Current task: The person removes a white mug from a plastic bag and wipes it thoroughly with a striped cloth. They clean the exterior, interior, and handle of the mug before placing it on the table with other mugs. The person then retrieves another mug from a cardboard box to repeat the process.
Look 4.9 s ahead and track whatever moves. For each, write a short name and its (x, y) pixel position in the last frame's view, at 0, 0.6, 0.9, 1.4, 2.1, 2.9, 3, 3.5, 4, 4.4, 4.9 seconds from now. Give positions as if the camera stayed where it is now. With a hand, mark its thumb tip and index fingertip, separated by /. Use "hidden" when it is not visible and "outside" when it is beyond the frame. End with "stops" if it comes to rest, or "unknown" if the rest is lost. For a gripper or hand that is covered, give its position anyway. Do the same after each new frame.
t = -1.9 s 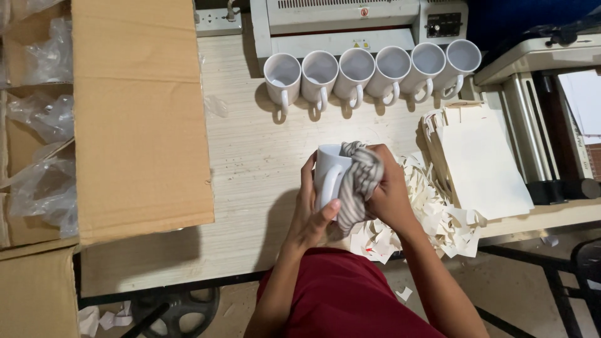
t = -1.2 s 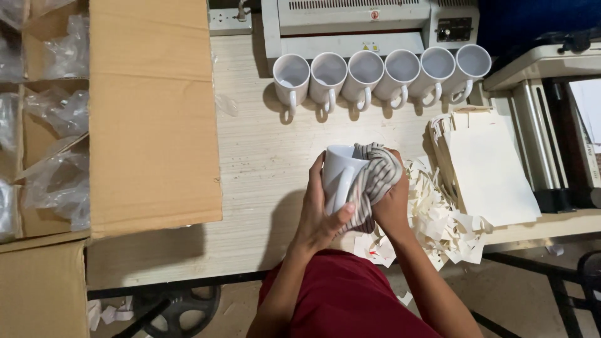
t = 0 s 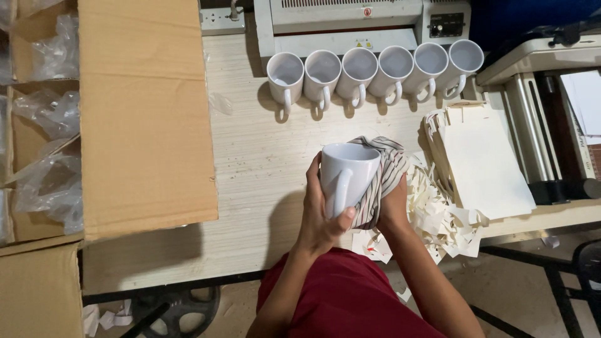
white ceramic mug: (348, 177) (351, 176) (353, 179) (349, 189) (342, 185) (338, 211) (338, 221) (341, 241) (340, 201) (319, 164) (315, 156)
striped cloth: (383, 177) (383, 183) (383, 198) (362, 229) (373, 198) (359, 184) (347, 186) (342, 202) (361, 173) (363, 191) (334, 204)
left hand: (355, 209)/(319, 153) (355, 216)/(320, 151) (340, 219)/(329, 155) (308, 215)/(318, 163) (301, 180)/(301, 193) (325, 204)/(305, 222) (330, 211)/(309, 224) (326, 217)/(306, 230) (311, 214)/(300, 229) (266, 167)/(285, 184) (286, 173)/(298, 181)
right hand: (376, 164)/(374, 156) (370, 178)/(364, 169) (370, 168)/(363, 161) (359, 167)/(350, 164) (362, 177)/(353, 173) (357, 193)/(353, 183) (343, 204)/(346, 197) (341, 226)/(337, 214) (369, 181)/(342, 178) (329, 213)/(371, 181) (316, 233)/(318, 205)

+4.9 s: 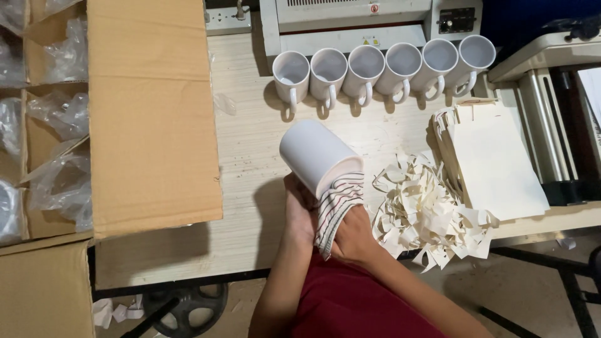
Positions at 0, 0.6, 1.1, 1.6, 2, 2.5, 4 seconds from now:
white ceramic mug: (320, 158) (318, 161) (320, 160) (321, 168) (334, 161) (348, 170) (326, 201)
striped cloth: (339, 206) (344, 204) (340, 205) (357, 180) (373, 184) (349, 216) (364, 183)
left hand: (291, 175)/(303, 182) (287, 177)/(305, 175) (281, 177)/(304, 172) (277, 174)/(287, 201) (289, 178)/(301, 205) (310, 199)/(318, 219) (334, 215)/(315, 229)
right hand: (321, 235)/(322, 207) (332, 230)/(333, 204) (324, 238)/(325, 211) (345, 200)/(354, 161) (367, 182)/(378, 166) (365, 172)/(337, 170) (336, 230)/(335, 226)

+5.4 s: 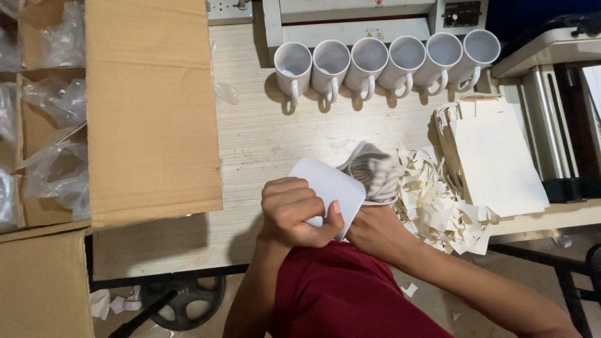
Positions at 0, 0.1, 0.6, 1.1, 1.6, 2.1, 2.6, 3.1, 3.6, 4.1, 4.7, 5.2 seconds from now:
white ceramic mug: (328, 193) (324, 193) (309, 196) (333, 190) (333, 194) (343, 175) (334, 174) (323, 197) (323, 194) (300, 182) (314, 199) (323, 200)
striped cloth: (374, 174) (367, 177) (346, 208) (364, 178) (364, 187) (364, 213) (379, 180) (364, 157) (352, 150) (346, 185) (347, 160) (358, 178)
left hand: (333, 199)/(309, 219) (327, 196)/(307, 217) (283, 186)/(275, 212) (280, 184)/(285, 209) (296, 170)/(296, 180) (295, 158)/(293, 159) (354, 200)/(314, 157) (295, 192)/(327, 168) (289, 198)/(318, 159) (265, 197)/(294, 153) (286, 194)/(318, 166) (306, 200)/(322, 163)
right hand: (347, 227)/(344, 221) (349, 232)/(343, 224) (331, 265)/(324, 227) (386, 173)/(359, 158) (379, 164)/(349, 161) (387, 163)/(353, 158) (391, 158)/(364, 152) (364, 161)/(345, 146) (355, 150)/(350, 156) (340, 173)/(332, 161) (350, 174)/(351, 166) (355, 168)/(361, 170)

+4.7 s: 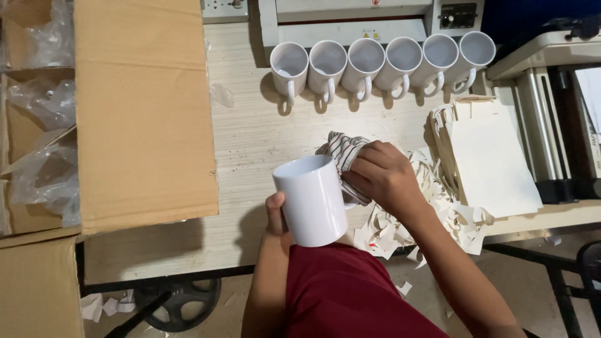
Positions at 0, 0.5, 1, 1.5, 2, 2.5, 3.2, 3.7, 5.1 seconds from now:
white ceramic mug: (311, 200) (320, 201) (331, 199) (325, 172) (315, 161) (316, 168) (316, 163) (316, 163) (321, 158)
striped cloth: (347, 161) (357, 179) (362, 177) (349, 187) (363, 200) (342, 206) (322, 196) (312, 185) (347, 180)
left hand: (284, 195)/(316, 166) (304, 202)/(320, 163) (331, 219)/(319, 163) (342, 195)/(307, 157) (335, 174)/(298, 151) (333, 178)/(297, 156) (311, 224)/(307, 207) (310, 195)/(307, 184) (296, 159)/(297, 164)
right hand: (349, 175)/(351, 168) (354, 170)/(360, 171) (364, 177)/(352, 191) (377, 175)/(357, 183) (371, 188)/(372, 172) (360, 192)/(353, 190) (339, 227)/(334, 208) (340, 186)/(343, 174) (338, 160)/(330, 159)

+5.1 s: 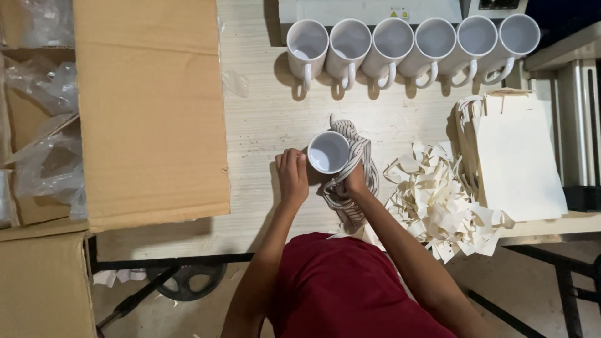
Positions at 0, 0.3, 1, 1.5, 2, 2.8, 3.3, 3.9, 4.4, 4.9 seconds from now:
white ceramic mug: (329, 154) (331, 142) (323, 124) (328, 142) (330, 148) (326, 170) (333, 147) (331, 133) (272, 108) (249, 53)
striped cloth: (353, 174) (359, 168) (342, 134) (326, 138) (298, 124) (316, 219) (343, 208) (334, 196) (312, 203) (309, 192)
left hand: (302, 155)/(303, 159) (313, 153)/(316, 162) (309, 143)/(318, 149) (312, 152)/(313, 159) (310, 151)/(310, 160) (281, 151)/(296, 170) (298, 162)/(312, 164) (316, 160)/(326, 163) (283, 135)/(296, 139) (272, 83)/(274, 87)
right hand: (345, 153)/(337, 150) (337, 166)/(332, 155) (332, 152)/(328, 146) (350, 113)/(335, 121) (328, 129)/(328, 142) (368, 157)/(346, 152) (337, 192)/(335, 177) (335, 183)/(323, 175) (335, 219)/(332, 216) (327, 222)/(322, 214)

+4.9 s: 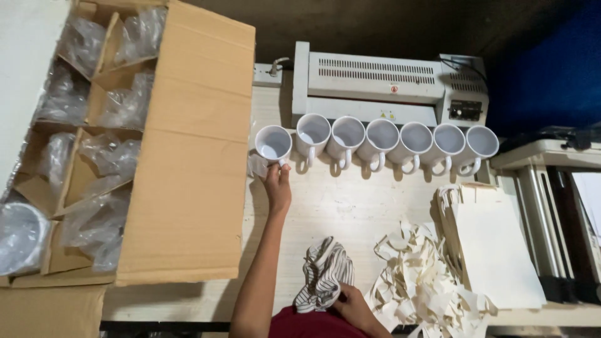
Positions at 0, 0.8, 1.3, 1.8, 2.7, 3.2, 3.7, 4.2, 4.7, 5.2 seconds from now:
white ceramic mug: (273, 145) (273, 134) (226, 159) stops
striped cloth: (323, 274) (321, 273) (325, 289) stops
white mug in plastic bag: (19, 238) (19, 238) (19, 238) (19, 238) (45, 247) (62, 236) (43, 236) (33, 188) (277, 205) (361, 220)
white cardboard box flap: (23, 80) (23, 80) (23, 80) (23, 80) outside outside outside outside outside outside
left hand: (286, 165)/(288, 167) (291, 152)/(290, 155) (309, 234)/(308, 233) (65, 313)/(25, 297) outside outside outside outside outside (61, 336)/(32, 324)

